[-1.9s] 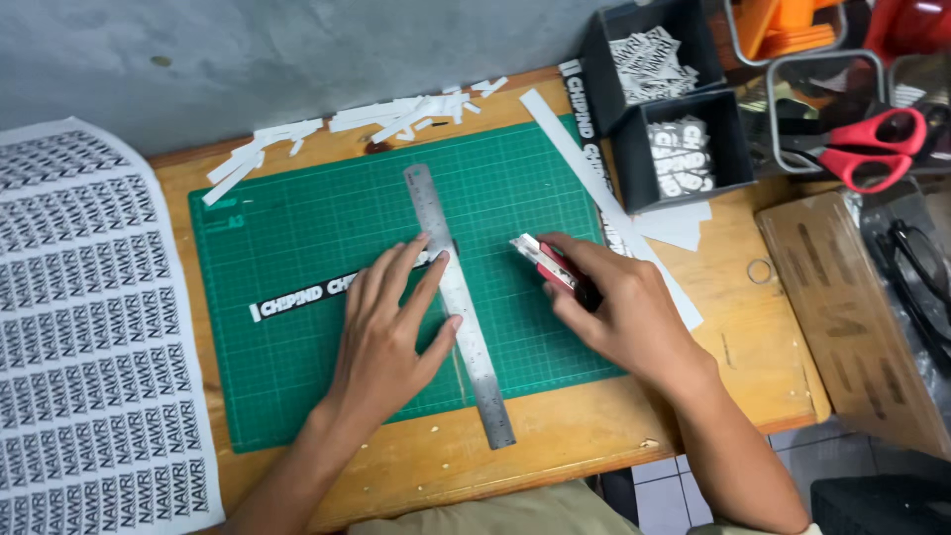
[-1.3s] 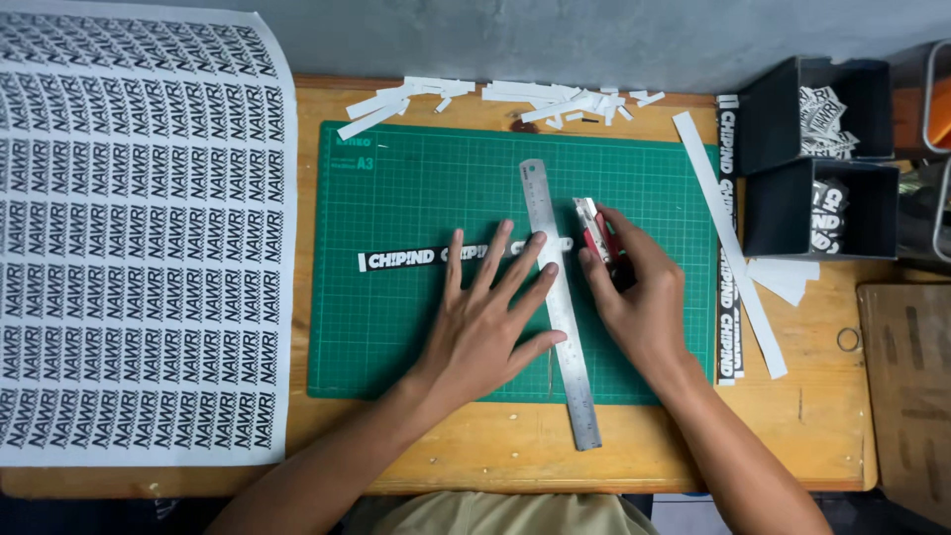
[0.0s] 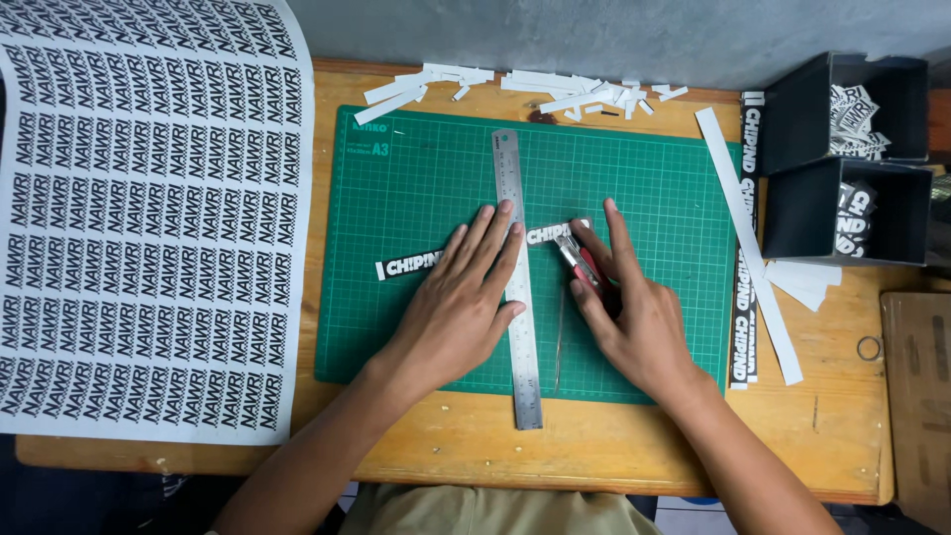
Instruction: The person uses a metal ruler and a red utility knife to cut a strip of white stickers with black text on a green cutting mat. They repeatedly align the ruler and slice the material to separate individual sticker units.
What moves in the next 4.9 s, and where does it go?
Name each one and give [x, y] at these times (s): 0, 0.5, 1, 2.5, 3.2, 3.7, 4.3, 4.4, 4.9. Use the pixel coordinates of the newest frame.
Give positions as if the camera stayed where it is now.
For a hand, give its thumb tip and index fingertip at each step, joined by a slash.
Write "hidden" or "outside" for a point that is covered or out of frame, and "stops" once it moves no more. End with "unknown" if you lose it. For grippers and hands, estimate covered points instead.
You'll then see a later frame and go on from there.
red utility knife: [581, 265] [581, 266] [619, 246] [635, 257] [547, 261] [530, 263] [612, 264] [617, 262] [592, 258]
CHIPIND sticker strip: [481, 250] [483, 248] [482, 246] [481, 245] [481, 247] [475, 247] [438, 254] stops
left hand: [518, 306]/[522, 229] [524, 309]/[513, 228] [529, 303]/[514, 223] [533, 307]/[512, 234] [527, 310]/[514, 242] [515, 305]/[515, 248] [525, 309]/[513, 239] [526, 309]/[518, 236] [524, 308]/[518, 232]
right hand: [577, 290]/[610, 199] [578, 292]/[611, 201] [611, 265]/[653, 189] [629, 258]/[636, 207] [554, 284]/[546, 233] [549, 296]/[535, 235] [615, 291]/[611, 235] [619, 288]/[618, 226] [599, 269]/[575, 223]

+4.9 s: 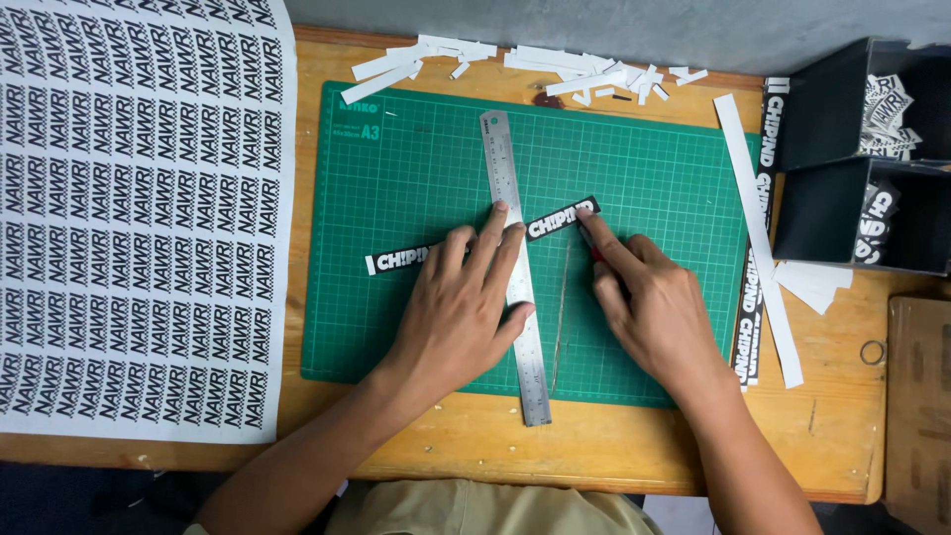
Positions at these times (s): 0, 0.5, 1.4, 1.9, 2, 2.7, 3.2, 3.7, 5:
metal ruler: [516, 267] [517, 269] [522, 278] [553, 287] [553, 287] [553, 287] [528, 283] [500, 277] [486, 262]
red utility knife: [597, 256] [581, 262] [616, 265] [898, 277] [928, 276] [807, 279] [594, 287] [591, 272] [639, 242]
CHIPIND sticker strip: [440, 254] [440, 255] [440, 260] [483, 266] [483, 266] [483, 266] [490, 259] [480, 256] [492, 246]
single CHIPIND sticker: [562, 218] [563, 217] [616, 213] outside outside hidden hidden hidden hidden
left hand: [524, 307]/[521, 228] [525, 308]/[517, 228] [545, 311]/[554, 228] [733, 292]/[865, 230] [758, 287]/[915, 237] [621, 309]/[671, 274] [515, 342]/[508, 263] [523, 331]/[513, 248] [511, 323]/[488, 235]
right hand: [604, 268]/[581, 218] [590, 276]/[564, 220] [625, 282]/[599, 223] [908, 296]/[916, 215] [941, 300]/[943, 220] [801, 292]/[820, 218] [598, 314]/[591, 252] [580, 301]/[589, 229] [623, 258]/[662, 189]

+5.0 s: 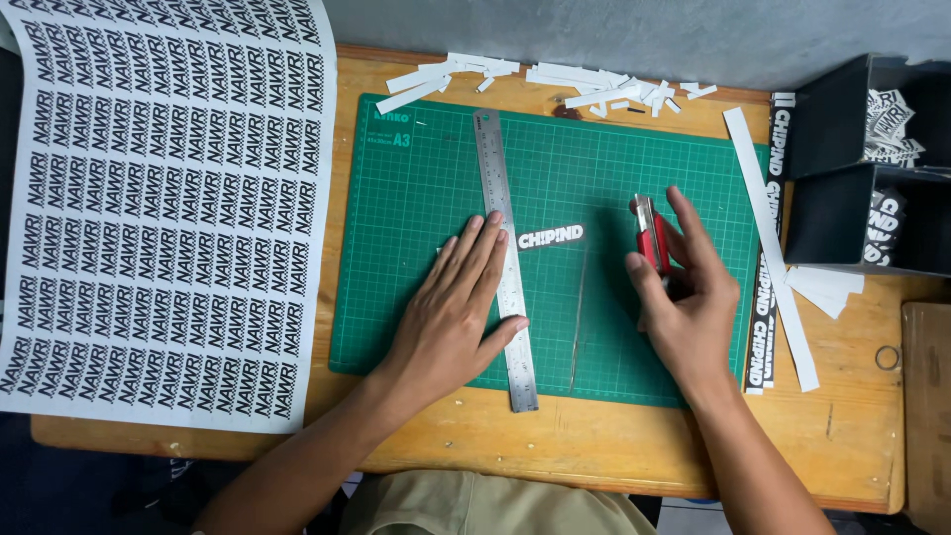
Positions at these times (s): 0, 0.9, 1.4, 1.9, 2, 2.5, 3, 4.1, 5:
red utility knife: [651, 242] [635, 240] [634, 240] [634, 240] [634, 240] [633, 240] [631, 242] [628, 257] [521, 271]
right hand: [636, 258]/[673, 192] [620, 257]/[646, 196] [620, 259]/[647, 196] [620, 258]/[646, 197] [619, 258]/[645, 197] [620, 259]/[645, 196] [616, 261]/[646, 196] [626, 266]/[622, 214] [530, 308]/[527, 239]

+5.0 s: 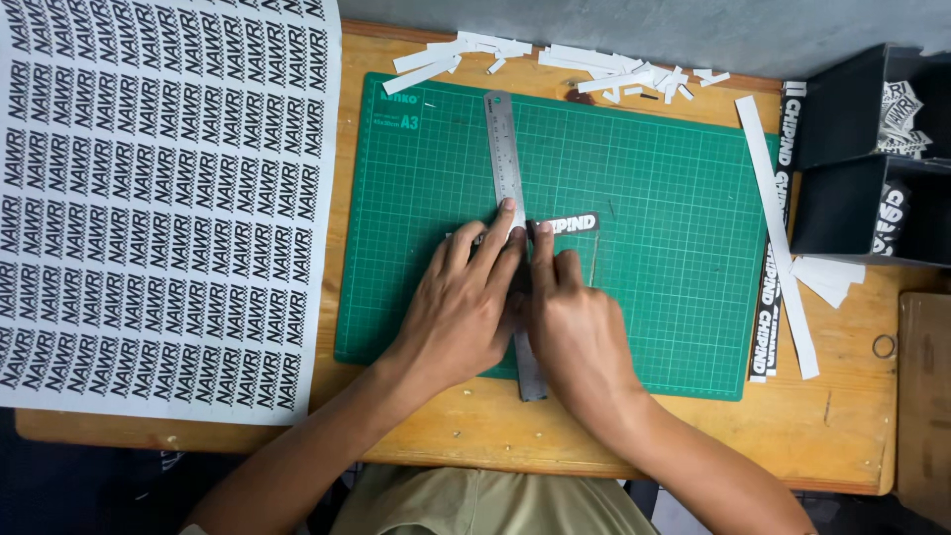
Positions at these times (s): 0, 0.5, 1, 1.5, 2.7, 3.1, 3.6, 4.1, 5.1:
metal ruler: [516, 245] [516, 247] [514, 247] [531, 254] [539, 263] [525, 255] [514, 253] [491, 249] [492, 246]
red utility knife: [532, 260] [584, 306] [601, 293] [738, 293] [737, 292] [648, 280] [575, 260] stops
CHIPIND sticker strip: [522, 230] [491, 238] [459, 246] [496, 246] hidden [542, 232] [538, 224] stops
single CHIPIND sticker: hidden [560, 277] [561, 268] [715, 242] hidden hidden hidden hidden hidden
left hand: [510, 302]/[519, 234] [521, 296]/[520, 233] [518, 301]/[566, 257] [624, 293]/[726, 245] [561, 312]/[553, 252] [577, 338]/[536, 250] [537, 321]/[536, 239] [509, 314]/[502, 227] [515, 313]/[499, 229]
right hand: [540, 298]/[540, 228] [583, 336]/[580, 279] [605, 312]/[594, 272] [745, 314]/[741, 271] [745, 316]/[733, 269] [637, 303]/[644, 244] [571, 285]/[572, 236] stops

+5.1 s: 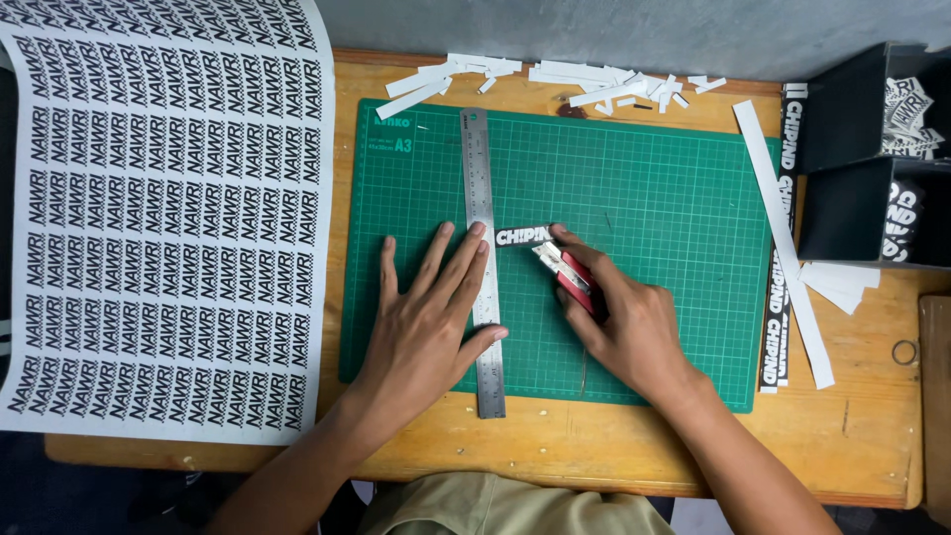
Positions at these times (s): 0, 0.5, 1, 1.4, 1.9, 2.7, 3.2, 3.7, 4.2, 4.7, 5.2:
red utility knife: [572, 276] [575, 268] [577, 269] [577, 268] [664, 231] [651, 232] [537, 267] [513, 263] [524, 281] [597, 288] [705, 305]
CHIPIND sticker strip: [525, 236] [530, 232] [532, 232] [532, 232] [536, 230] [534, 230] [533, 233] [533, 233] [535, 254] [541, 250] [649, 232]
left hand: [507, 330]/[488, 246] [517, 330]/[492, 245] [520, 327]/[495, 243] [521, 325]/[496, 240] [505, 307]/[494, 247] [503, 300]/[493, 243] [502, 303]/[492, 247] [497, 306]/[495, 250] [496, 308]/[492, 251] [541, 327]/[557, 267] [622, 337]/[671, 261]
right hand: [562, 295]/[562, 255] [569, 289]/[571, 246] [568, 290]/[570, 247] [565, 289]/[568, 248] [638, 240]/[647, 202] [623, 245]/[638, 203] [539, 299]/[538, 237] [526, 296]/[514, 232] [532, 320]/[525, 259] [609, 318]/[600, 271] [704, 332]/[703, 280]

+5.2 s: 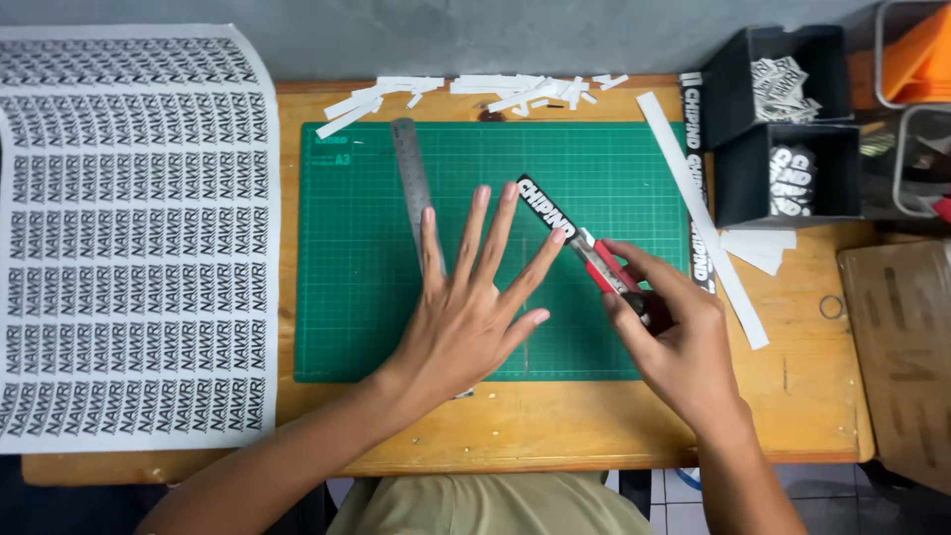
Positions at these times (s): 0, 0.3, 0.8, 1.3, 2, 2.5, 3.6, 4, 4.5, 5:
metal ruler: [432, 256] [432, 256] [432, 256] [431, 264] [420, 265] [419, 264] [407, 268] [388, 267] stops
red utility knife: [609, 270] [790, 270] [822, 277] [566, 281] [480, 257] [474, 258] [461, 248] [460, 249] [517, 202] [682, 218]
CHIPIND sticker strip: [547, 210] [763, 172] [789, 177] hidden hidden hidden hidden hidden hidden hidden
left hand: [549, 313]/[566, 232] [714, 280]/[781, 206] [744, 247]/[795, 177] [481, 292]/[443, 216] [438, 323]/[427, 239] [455, 334]/[431, 246] [419, 337]/[396, 264] [406, 319]/[390, 223] [377, 301]/[393, 246] [450, 316]/[471, 277]
right hand: [611, 295]/[605, 249] [780, 292]/[803, 246] [819, 297]/[830, 250] [577, 307]/[561, 260] [486, 278]/[471, 236] [481, 278]/[466, 243] [478, 266]/[465, 241] [478, 268]/[463, 241] [527, 226]/[521, 195] [671, 240]/[694, 194]

